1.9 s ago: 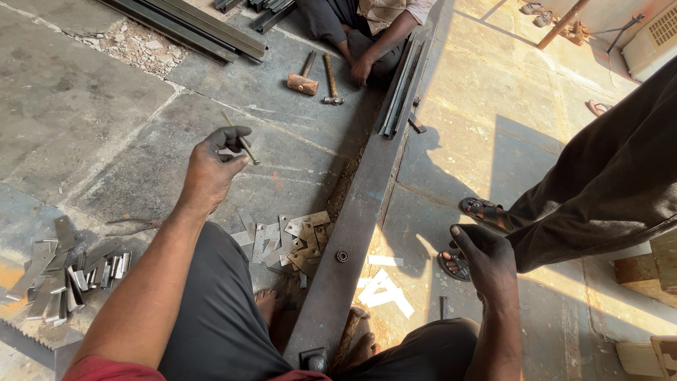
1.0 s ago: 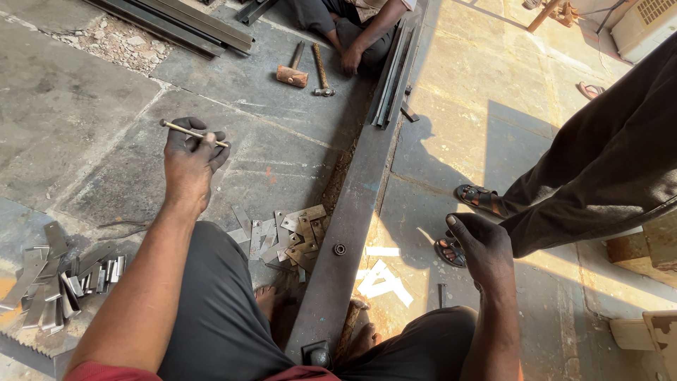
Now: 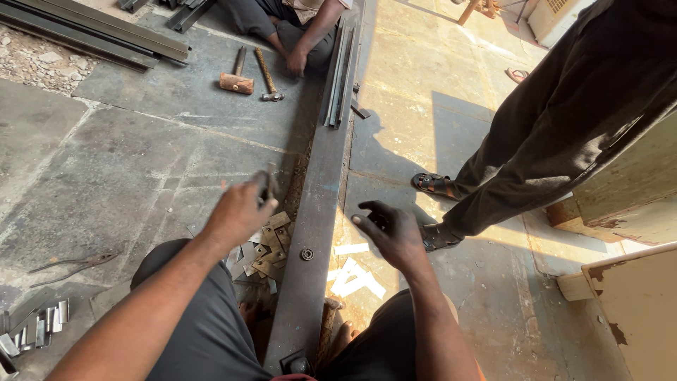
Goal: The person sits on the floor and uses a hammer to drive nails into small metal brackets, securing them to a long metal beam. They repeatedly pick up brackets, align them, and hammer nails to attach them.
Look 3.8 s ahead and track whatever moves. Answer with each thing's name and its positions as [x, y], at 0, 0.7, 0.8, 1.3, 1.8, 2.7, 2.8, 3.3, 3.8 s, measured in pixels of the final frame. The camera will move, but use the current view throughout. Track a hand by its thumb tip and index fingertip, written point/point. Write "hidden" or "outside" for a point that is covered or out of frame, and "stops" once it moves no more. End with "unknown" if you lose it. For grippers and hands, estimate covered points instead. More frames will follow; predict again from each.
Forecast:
long steel nail: [267, 188] [332, 215] [339, 214] [309, 217] [281, 242] [325, 209] [328, 210] [336, 215] [328, 220]
left hand: [272, 201]/[269, 193] [321, 211]/[319, 190] [324, 206]/[325, 189] [316, 189]/[303, 168] [320, 202]/[308, 187] [319, 199]/[306, 193] [318, 201]/[305, 196] [319, 212]/[316, 204] [304, 218]/[310, 212]
right hand: [354, 221]/[361, 206] [341, 227]/[345, 231] [337, 230]/[346, 238] [304, 252]/[317, 262] [304, 252]/[317, 250] [346, 224]/[349, 221] [345, 222]/[349, 220] [349, 221]/[358, 227] [338, 227]/[346, 221]

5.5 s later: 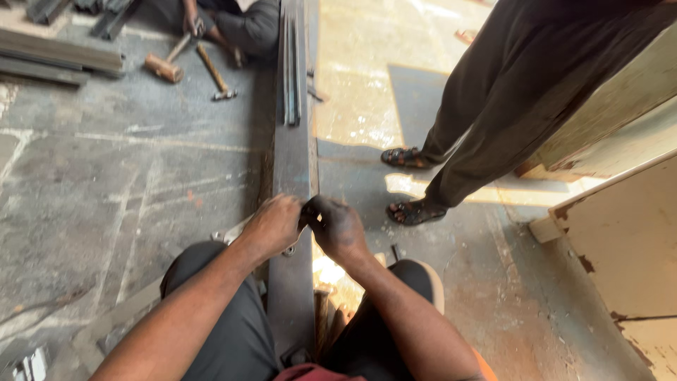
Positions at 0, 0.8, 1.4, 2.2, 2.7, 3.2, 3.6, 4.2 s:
long steel nail: hidden [225, 200] [311, 276] [307, 268] [293, 272] [302, 235] [310, 176] [319, 203]
speckled flat metal strip: hidden hidden hidden hidden hidden [357, 226] [337, 212] [331, 238]
left hand: [305, 222]/[303, 216] [276, 181]/[278, 173] [315, 273]/[318, 268] [293, 269]/[289, 274] [287, 277]/[284, 277] [298, 235]/[305, 231] [338, 190]/[326, 192] [328, 207]/[316, 219]
right hand: [304, 217]/[308, 217] [381, 240]/[379, 242] [439, 244]/[442, 248] [329, 275]/[335, 277] [350, 271]/[354, 274] [353, 225]/[354, 228] [343, 222]/[343, 218] [330, 274]/[337, 272]

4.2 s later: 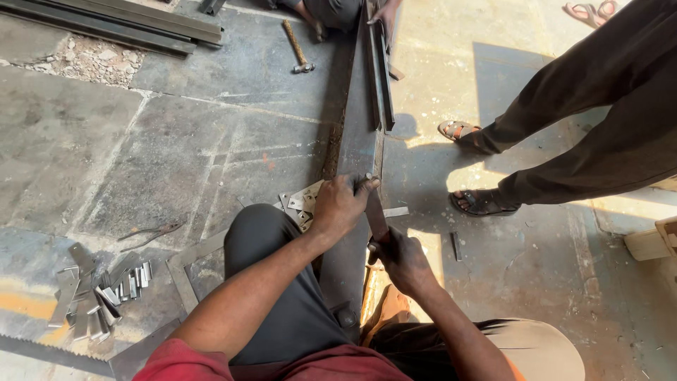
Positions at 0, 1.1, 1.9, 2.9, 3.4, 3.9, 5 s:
long steel nail: [368, 178] [296, 193] [321, 192] [330, 200] [331, 206] [334, 204] [344, 204]
speckled flat metal strip: [376, 215] [353, 223] [352, 218] [351, 219] [352, 224] [353, 223] [362, 221]
left hand: [378, 183]/[363, 193] [303, 196]/[300, 186] [328, 198]/[322, 187] [332, 209]/[331, 192] [334, 214]/[332, 199] [333, 214]/[334, 195] [344, 211]/[342, 193]
right hand: [369, 249]/[376, 249] [372, 226]/[367, 219] [367, 230]/[369, 214] [365, 232]/[368, 216] [367, 232]/[372, 214] [368, 234]/[376, 214] [639, 170]/[647, 152]

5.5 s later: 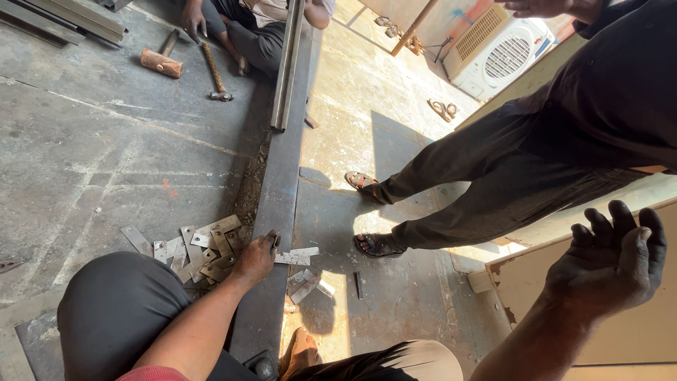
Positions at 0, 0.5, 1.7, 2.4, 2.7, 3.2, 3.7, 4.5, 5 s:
long steel nail: [275, 241] [274, 241] [264, 242] [264, 245] [264, 247] [257, 249] [260, 245] [257, 240] [263, 241]
ball-peen hammer with wooden handle: [283, 334] [283, 334] [283, 334] [283, 334] [283, 334] [283, 334] [283, 334] [283, 334] [302, 321]
left hand: [275, 248]/[273, 230] [275, 248]/[273, 231] [269, 250]/[266, 231] [269, 255]/[269, 243] [267, 256]/[269, 240] [261, 254]/[262, 242] stops
right hand: [642, 238]/[651, 210] [642, 239]/[642, 212] [442, 189]/[407, 164] [444, 172]/[402, 147] [452, 179]/[410, 152] [470, 188]/[427, 168] [423, 181]/[398, 172] [270, 338]/[274, 342] [298, 309]/[298, 316]

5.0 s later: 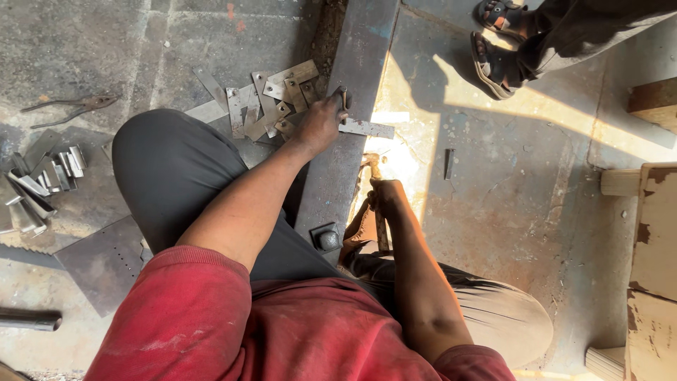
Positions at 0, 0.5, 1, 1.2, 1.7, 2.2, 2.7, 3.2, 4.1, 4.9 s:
long steel nail: [344, 101] [353, 109] [354, 116] [356, 109] [356, 114] [353, 112] [347, 106] [356, 101] [332, 91] [302, 117]
ball-peen hammer with wooden handle: [378, 196] [496, 110] [492, 95] [548, 178] [484, 123] [415, 130] [414, 137] [414, 133] [394, 143] [360, 223]
left hand: [339, 112]/[343, 96] [342, 114]/[364, 94] [354, 110]/[352, 119] [354, 104]/[351, 122] [355, 106]/[349, 126] [350, 112]/[349, 117] [345, 103]/[346, 92] [348, 113]/[357, 88] [337, 97]/[332, 91] [304, 110]/[295, 112]
right hand: [374, 177]/[372, 185] [460, 142]/[484, 118] [461, 147]/[495, 122] [537, 177]/[568, 168] [441, 164]/[476, 136] [403, 170]/[423, 136] [395, 167]/[417, 141] [399, 167]/[421, 142] [380, 163]/[391, 155] [363, 193]/[372, 201]

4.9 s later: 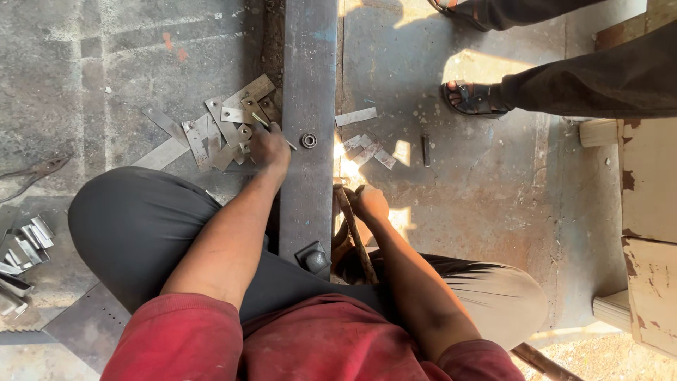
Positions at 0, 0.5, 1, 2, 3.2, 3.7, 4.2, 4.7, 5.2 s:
long steel nail: [272, 129] [260, 115] [262, 118] [334, 144] [278, 111] [291, 111] [298, 112] [301, 114] [303, 117]
plain flat metal strip: [355, 116] [347, 99] [347, 108] [405, 157] [352, 144] [338, 148] stops
left hand: [273, 123]/[264, 125] [273, 120]/[268, 127] [270, 119]/[266, 124] [328, 148]/[333, 140] [291, 118]/[287, 112] [302, 120]/[301, 114] [308, 120]/[307, 116] [310, 121]/[309, 119] [313, 126]/[311, 122]
right hand: [348, 194]/[359, 200] [354, 133]/[349, 111] [358, 122]/[363, 117] [401, 157]/[401, 152] [370, 137]/[372, 127] [357, 134]/[360, 126] stops

